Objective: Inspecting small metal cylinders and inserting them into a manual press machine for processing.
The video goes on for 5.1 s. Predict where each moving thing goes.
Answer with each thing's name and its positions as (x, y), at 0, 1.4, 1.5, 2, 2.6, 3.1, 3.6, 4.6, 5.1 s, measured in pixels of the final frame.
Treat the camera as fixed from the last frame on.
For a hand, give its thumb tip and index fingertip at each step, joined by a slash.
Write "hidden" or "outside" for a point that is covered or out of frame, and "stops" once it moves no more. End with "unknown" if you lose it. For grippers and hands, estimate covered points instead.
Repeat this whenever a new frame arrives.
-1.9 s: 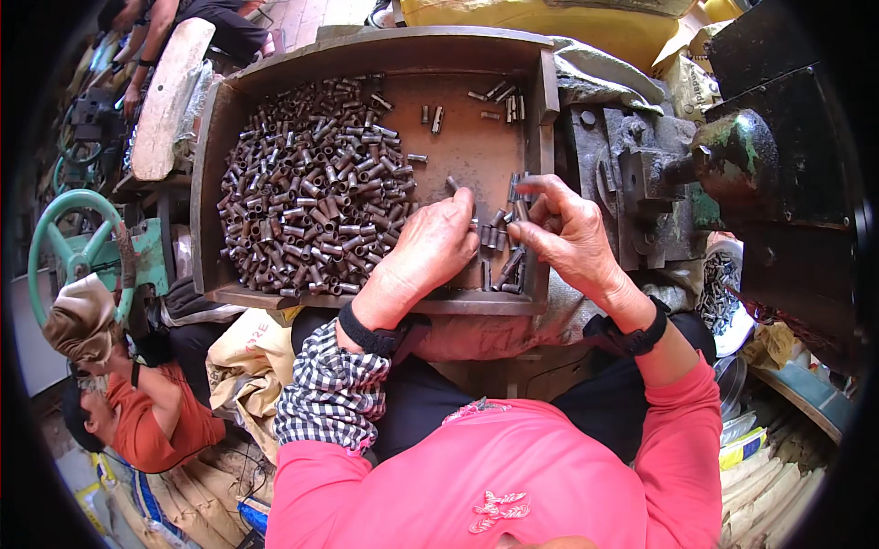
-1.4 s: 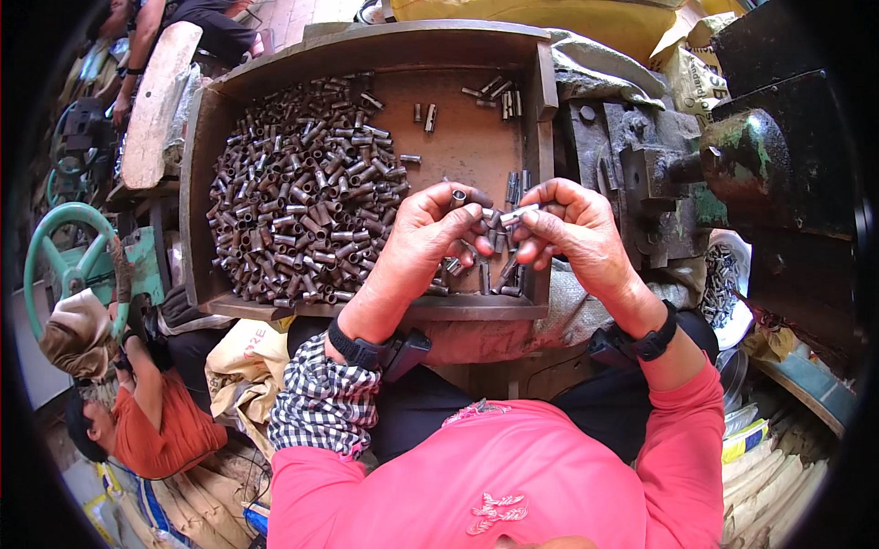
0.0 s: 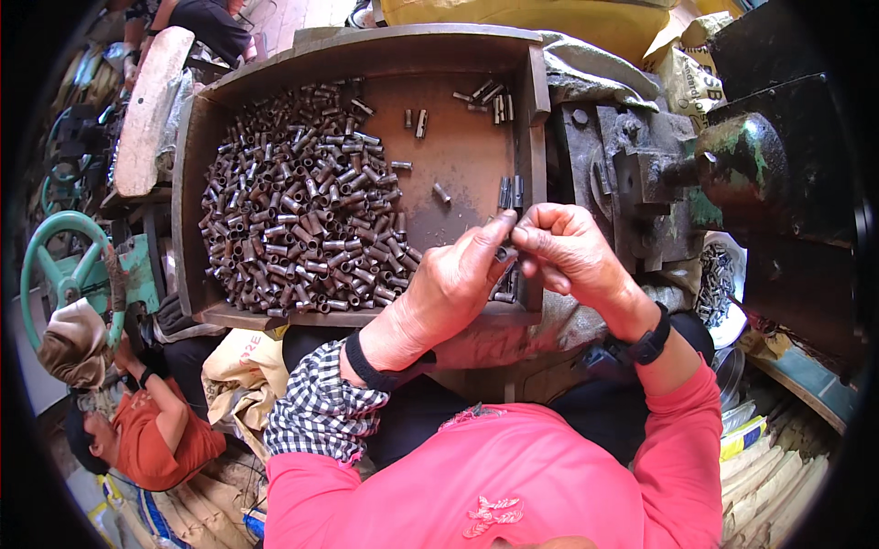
handful of dark metal sleeves: (501, 254) hidden hidden hidden (452, 218) (440, 213) (439, 221) (441, 229) (443, 237)
small shiny metal cylinder: hidden hidden hidden (478, 245) (491, 228) (491, 219) (488, 225) (491, 228) (496, 231)
left hand: (502, 256)/(505, 221) (428, 250)/(425, 234) (429, 263)/(427, 246) (437, 263)/(431, 256) (480, 233)/(475, 225) (466, 225)/(469, 211) (467, 231)/(468, 216) (475, 236)/(477, 226) (482, 245)/(480, 232)
right hand: (524, 228)/(523, 246) (476, 279)/(468, 269) (477, 274)/(470, 263) (489, 255)/(495, 241) (508, 224)/(511, 216) (517, 212)/(511, 210) (516, 216)/(511, 212) (520, 215)/(517, 210) (521, 219)/(519, 212)

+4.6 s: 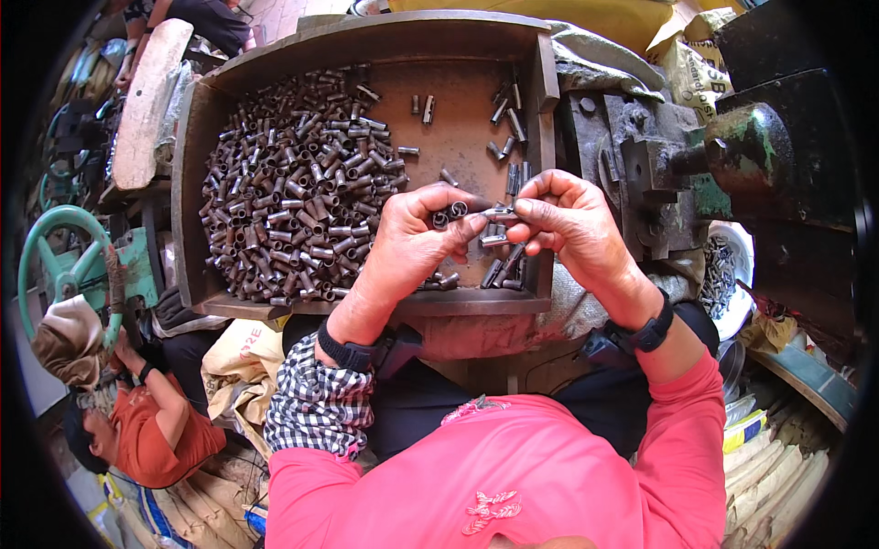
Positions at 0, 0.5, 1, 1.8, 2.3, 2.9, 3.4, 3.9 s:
handful of dark metal sleeves: (449, 214) (452, 221) (455, 214) (575, 170) (572, 144) (604, 149) (582, 155) (608, 156)
small shiny metal cylinder: (500, 213) (505, 215) (499, 222) (607, 184) (605, 154) (625, 169) hidden hidden
left hand: (484, 221)/(485, 211) (492, 230)/(489, 217) (492, 223)/(490, 222) (599, 187)/(588, 181) (591, 154)/(585, 155) (619, 169)/(610, 162) (602, 175)/(593, 164) (615, 167)/(613, 156)
right hand: (530, 200)/(526, 195) (531, 203)/(529, 196) (513, 214)/(515, 208) (817, 301)/(833, 289) unknown

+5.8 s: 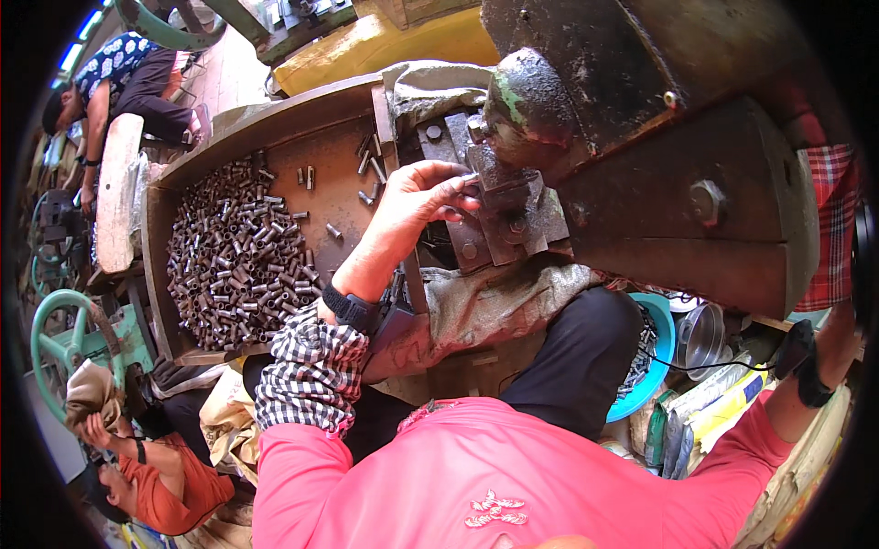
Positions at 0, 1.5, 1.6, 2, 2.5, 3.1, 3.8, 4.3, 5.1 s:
left hand: (460, 183)/(467, 173) (371, 279)/(366, 262) (363, 277)/(360, 262) (359, 270)/(363, 255) (358, 265)/(352, 265) (353, 259)/(366, 252) (348, 260)/(359, 253) (347, 259)/(359, 254) (358, 268)/(368, 271)

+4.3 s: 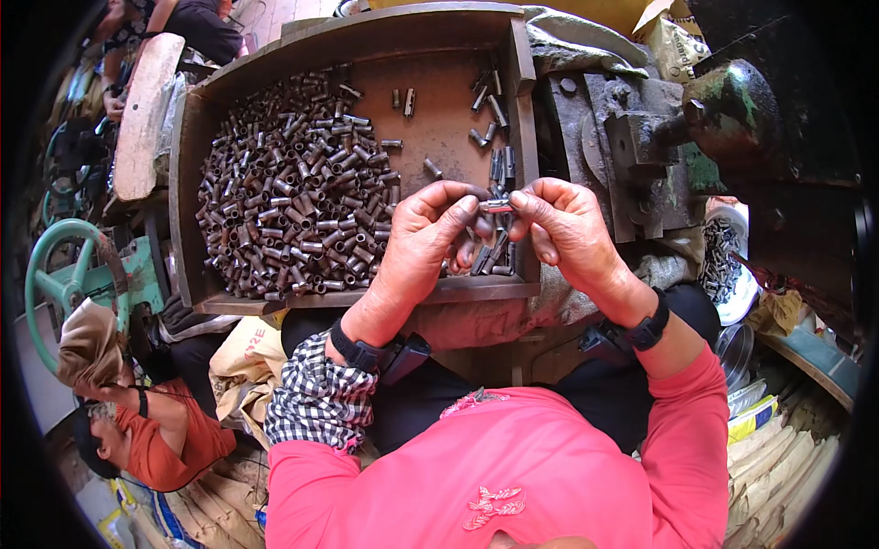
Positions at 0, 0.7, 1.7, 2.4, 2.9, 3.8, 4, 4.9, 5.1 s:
left hand: (469, 200)/(480, 198) (486, 214)/(493, 220) (442, 267)/(433, 253) (431, 250)/(427, 238) (440, 218)/(434, 200) (469, 223)/(455, 211) (476, 218)/(471, 204) (475, 194)/(480, 191) (474, 195)/(481, 193)
right hand: (520, 196)/(517, 211) (518, 208)/(522, 222) (485, 256)/(485, 251) (485, 244)/(474, 224) (512, 200)/(517, 194) (522, 191)/(527, 188) (519, 202)/(517, 202) (528, 188)/(523, 193) (529, 189)/(522, 193)

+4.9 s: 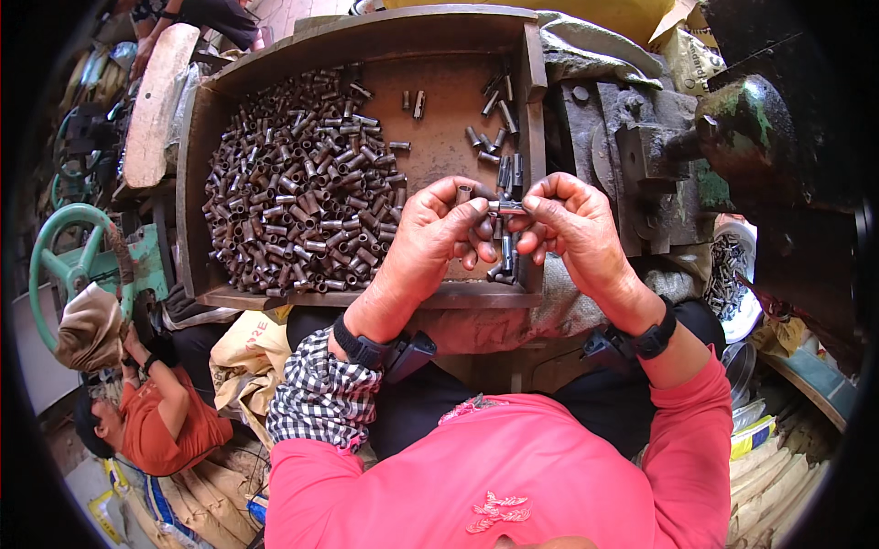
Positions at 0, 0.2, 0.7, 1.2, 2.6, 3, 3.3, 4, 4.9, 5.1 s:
handful of dark metal tubes: (466, 195) (464, 196) (436, 185) (408, 175) (441, 194) (443, 195) (447, 196) (452, 198) (454, 213) (436, 206)
left hand: (480, 201)/(486, 197) (480, 202)/(487, 199) (490, 242)/(506, 199) (421, 183)/(426, 171) (459, 206)/(464, 196) (462, 209)/(468, 199) (468, 210)/(471, 201) (473, 205)/(475, 212) (484, 225)/(486, 221) (462, 215)/(459, 211)
right hand: (535, 197)/(530, 202) (536, 198)/(528, 201) (521, 215)/(526, 216) (494, 117)/(493, 111) (513, 220)/(510, 213) (513, 216)/(505, 212) (517, 213)/(507, 211) (527, 205)/(525, 200) (507, 227)/(508, 217) (596, 313)/(624, 275)

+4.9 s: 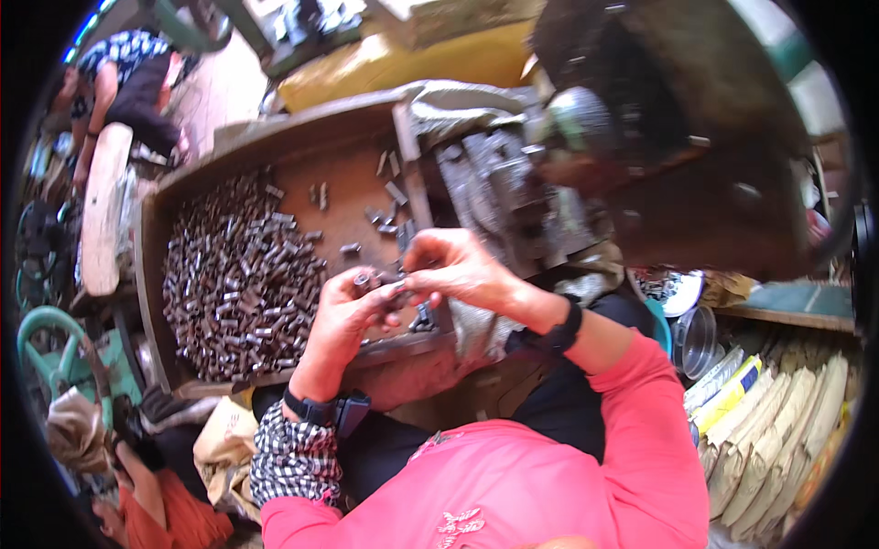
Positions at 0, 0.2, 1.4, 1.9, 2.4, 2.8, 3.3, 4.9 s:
green press handwheel with red plaid cloth: (810, 124) (810, 124) hidden (793, 150) (798, 173) (801, 182) (809, 180) (807, 188)
handful of dark metal tubes: (365, 281) (351, 279) (454, 196) (474, 187) (459, 198) (466, 195) (449, 207) hidden
small shiny metal cylinder: (402, 285) (390, 274) (486, 198) (497, 198) hidden hidden hidden hidden
left hand: (391, 286)/(393, 282) (373, 282)/(371, 279) (477, 203)/(471, 205) (493, 198)/(485, 191) (470, 209)/(471, 197) (481, 198)/(483, 192) (468, 212)/(460, 205) (390, 291)/(377, 279)
right hand: (408, 282)/(409, 274) (484, 329)/(494, 292) unknown

